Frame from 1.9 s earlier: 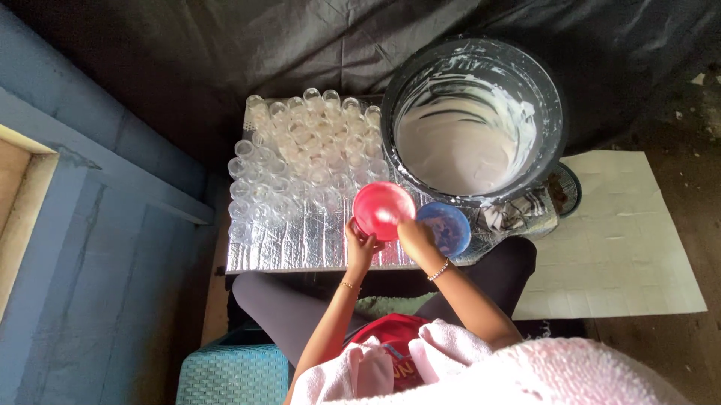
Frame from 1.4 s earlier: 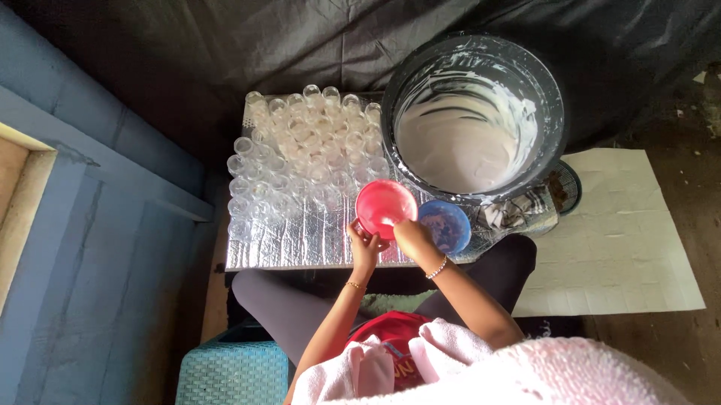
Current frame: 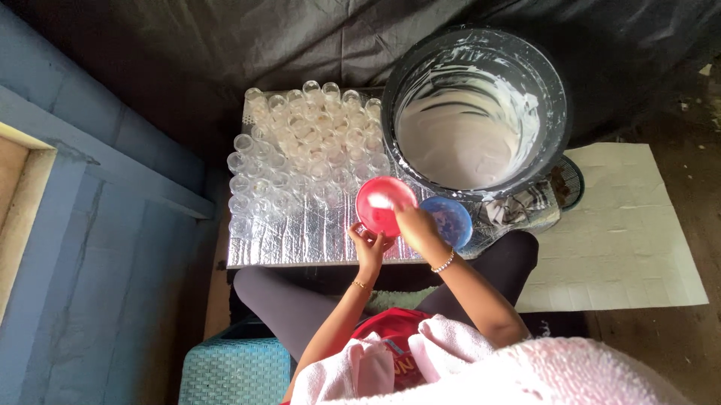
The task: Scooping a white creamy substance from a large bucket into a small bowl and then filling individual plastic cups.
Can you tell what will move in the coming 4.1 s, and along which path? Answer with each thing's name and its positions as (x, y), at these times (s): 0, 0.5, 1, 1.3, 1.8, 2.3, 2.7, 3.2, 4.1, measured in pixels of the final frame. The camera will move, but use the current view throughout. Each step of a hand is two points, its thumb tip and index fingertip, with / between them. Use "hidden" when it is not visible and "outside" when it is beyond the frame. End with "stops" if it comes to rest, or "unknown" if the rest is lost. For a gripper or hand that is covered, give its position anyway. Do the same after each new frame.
cream-coated spatula with red handle: (390, 205) (395, 191) (396, 217) (397, 211) (391, 219) (388, 211) (393, 198) (391, 209) (392, 220)
left hand: (381, 230)/(361, 223) (382, 230)/(363, 224) (354, 215)/(349, 212) (360, 222)/(353, 204) (377, 238)/(359, 225) (382, 235)/(364, 228) stops
right hand: (404, 218)/(397, 209) (405, 214)/(398, 200) (398, 223)/(398, 227) (404, 221)/(398, 216) (398, 225)/(399, 225) (399, 226)/(397, 215) (406, 223)/(400, 204) (403, 229)/(396, 212) (398, 225)/(393, 221)

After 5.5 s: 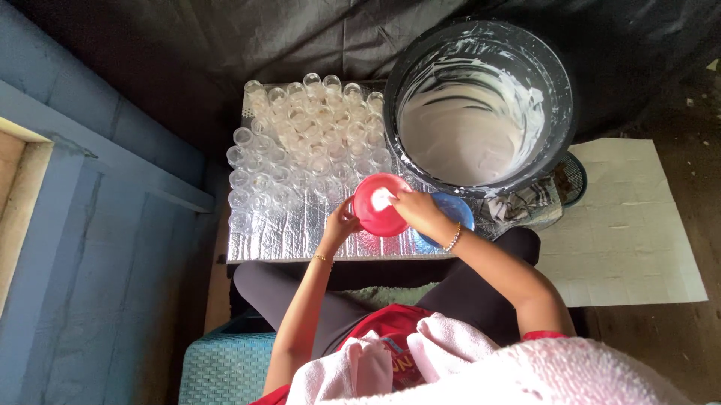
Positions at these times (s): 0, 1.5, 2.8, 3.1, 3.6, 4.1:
cream-coated spatula with red handle: (388, 199) (387, 202) (395, 187) (393, 206) (395, 195) (390, 212)
left hand: (360, 220)/(356, 196) (362, 219)/(355, 195) (373, 228)/(356, 211) (376, 230)/(356, 215) (378, 230)/(358, 217) (349, 203)/(343, 196)
right hand: (397, 201)/(396, 205) (390, 199)/(397, 206) (405, 206)/(408, 202) (404, 219)/(403, 216) (405, 214)/(405, 209) (399, 224)/(398, 230)

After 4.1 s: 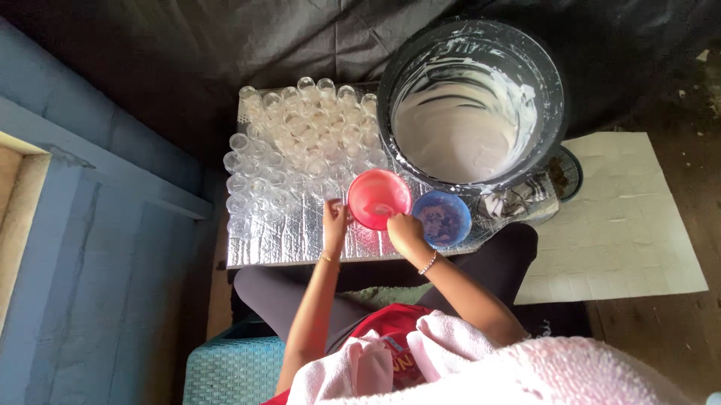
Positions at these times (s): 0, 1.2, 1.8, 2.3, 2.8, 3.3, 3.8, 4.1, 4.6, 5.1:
cream-coated spatula with red handle: (388, 213) (386, 217) (388, 214) (377, 198) (375, 206) (378, 211) (396, 186) (400, 192) (394, 205) (392, 194)
left hand: (347, 205)/(341, 199) (378, 234)/(362, 229) (356, 219)/(347, 220) (351, 213)/(347, 199) (352, 213)/(347, 199) (353, 214)/(346, 199) (372, 232)/(354, 214) (370, 230)/(350, 215) stops
right hand: (397, 225)/(396, 230) (395, 224)/(393, 226) (397, 224)/(398, 228) (394, 204)/(387, 199) (386, 207)/(387, 210) (385, 209)/(385, 211) (405, 210)/(403, 200) (414, 218)/(407, 200) (401, 224)/(399, 217) (397, 212)/(396, 204)

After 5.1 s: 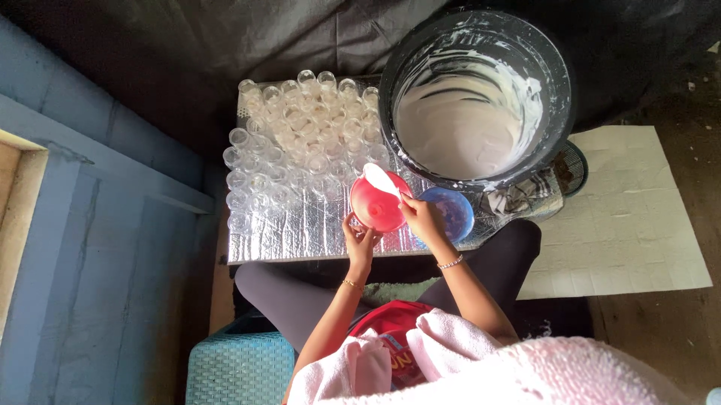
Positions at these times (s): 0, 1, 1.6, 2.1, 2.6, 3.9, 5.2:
cream-coated spatula with red handle: (393, 190) (401, 208) (388, 212) (394, 194) (387, 191) (398, 197) (376, 191)
left hand: (372, 228)/(352, 214) (371, 227)/(351, 213) (376, 231)/(358, 229) (363, 226)/(346, 207) (375, 231)/(352, 220) (381, 234)/(357, 222) (360, 224)/(346, 197)
right hand: (398, 208)/(398, 200) (420, 233)/(413, 219) (396, 216)/(399, 227) (406, 216)/(402, 203) (397, 211)/(394, 200) (403, 221)/(403, 220) (385, 197)/(388, 203)

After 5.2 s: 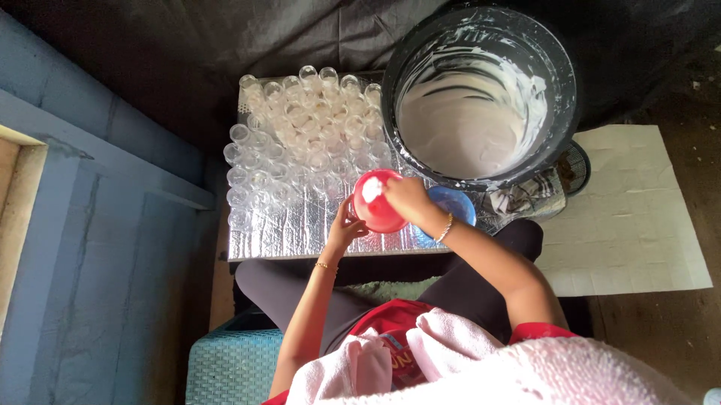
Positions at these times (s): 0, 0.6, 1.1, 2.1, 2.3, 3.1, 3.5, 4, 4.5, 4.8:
cream-coated spatula with red handle: (380, 189) (378, 197) (382, 206) (420, 186) (407, 205) (387, 194) (381, 197) (389, 193) (384, 189) (384, 213)
left hand: (363, 222)/(349, 194) (358, 218)/(348, 191) (358, 217)/(348, 191) (354, 191)/(353, 178) (354, 208)/(349, 191) (380, 232)/(363, 229) stops
right hand: (389, 195)/(391, 201) (382, 193)/(388, 199) (390, 192)/(398, 201) (438, 211)/(431, 194) (427, 229)/(416, 212) (396, 214)/(395, 203) (393, 213)/(391, 206) (398, 210)/(399, 203) (394, 211)/(392, 198) (393, 218)/(394, 219)

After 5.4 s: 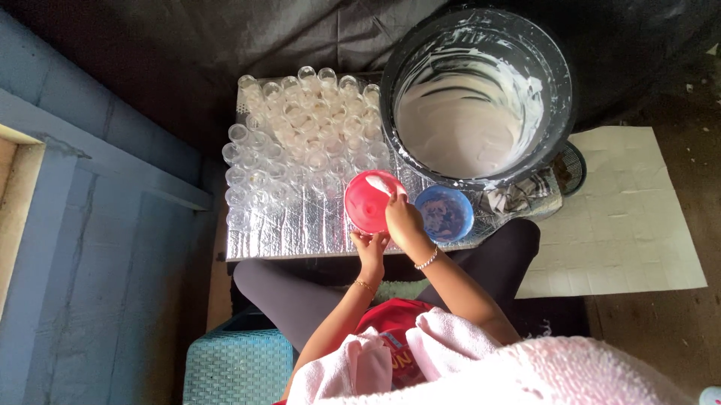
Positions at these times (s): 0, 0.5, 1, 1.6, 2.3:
cream-coated spatula with red handle: (386, 190) (386, 190) (380, 185) (383, 193) (376, 203)
left hand: (382, 230)/(365, 231) (371, 228)/(353, 219) (352, 202)/(352, 182) (353, 179)/(360, 166) (350, 179)/(357, 167)
right hand: (394, 210)/(394, 199) (398, 211)/(394, 202) (391, 198)/(387, 192) (386, 188)/(391, 194) (385, 194)/(392, 201)

